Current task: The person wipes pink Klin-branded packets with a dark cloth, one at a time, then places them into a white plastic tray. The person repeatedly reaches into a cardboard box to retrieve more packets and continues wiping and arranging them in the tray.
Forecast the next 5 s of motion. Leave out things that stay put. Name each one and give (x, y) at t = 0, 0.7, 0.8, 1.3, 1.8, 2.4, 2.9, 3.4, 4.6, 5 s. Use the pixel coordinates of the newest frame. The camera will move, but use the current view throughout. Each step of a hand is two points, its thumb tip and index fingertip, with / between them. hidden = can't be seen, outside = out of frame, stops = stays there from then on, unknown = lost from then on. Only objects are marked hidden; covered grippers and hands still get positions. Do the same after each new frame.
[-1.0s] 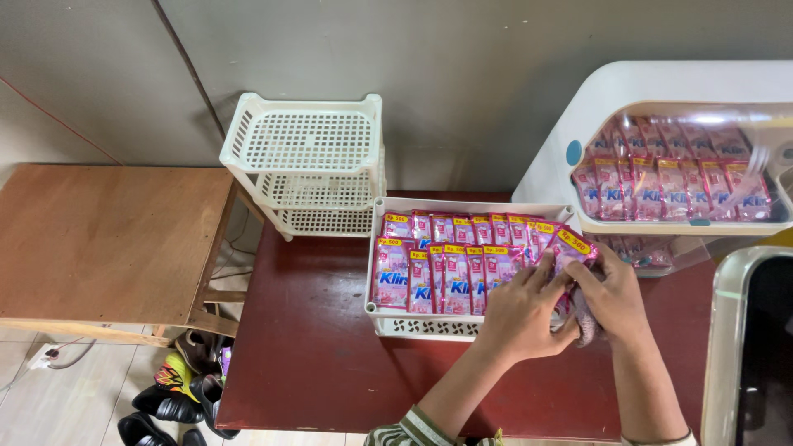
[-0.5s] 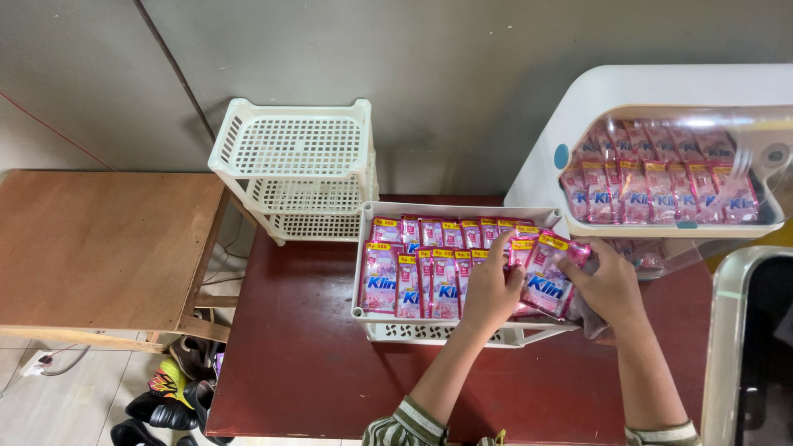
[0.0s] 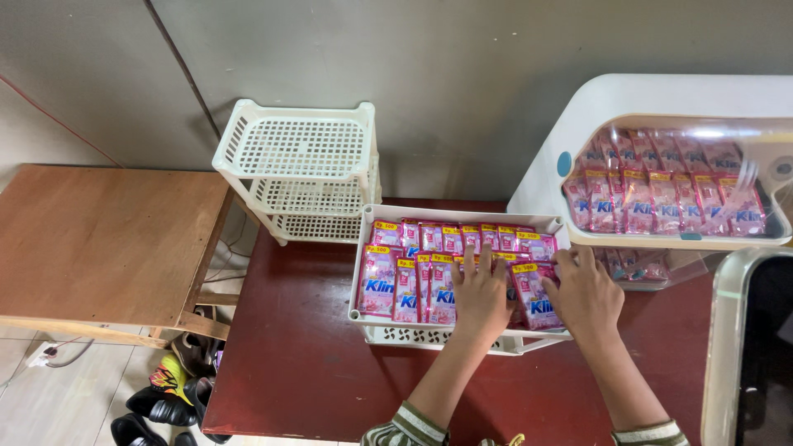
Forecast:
dark grey cloth: (590, 299) (596, 266) (583, 267) (545, 291) (550, 292) (721, 371) outside outside outside outside
pink Klin packet: (537, 295) (551, 288) stops
left hand: (509, 306)/(502, 256) (504, 285)/(504, 254) (500, 286)/(507, 259) (495, 286)/(500, 258) (515, 294)/(495, 253) (671, 383)/(661, 321) outside outside outside outside
right hand: (542, 281)/(557, 261) (576, 274)/(594, 235) (561, 282)/(568, 254) (525, 299)/(537, 283) (535, 287)/(547, 273) (695, 363)/(717, 347) outside outside outside outside

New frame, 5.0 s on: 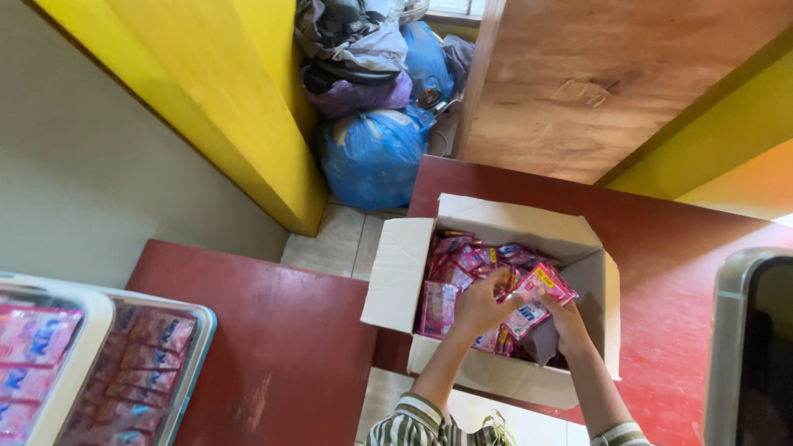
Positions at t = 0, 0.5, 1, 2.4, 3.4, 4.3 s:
dark grey cloth: (543, 343) (511, 312) (355, 329) outside outside outside
pink Klin packet: (533, 301) (469, 274) (284, 384) outside outside outside
pink Klin packet: hidden (495, 256) (337, 356) outside outside hidden
left hand: (523, 294)/(502, 266) (460, 283)/(459, 278) (285, 393)/(302, 386) outside outside outside
right hand: (543, 291)/(539, 283) (493, 274)/(488, 276) (358, 357)/(346, 349) outside outside outside

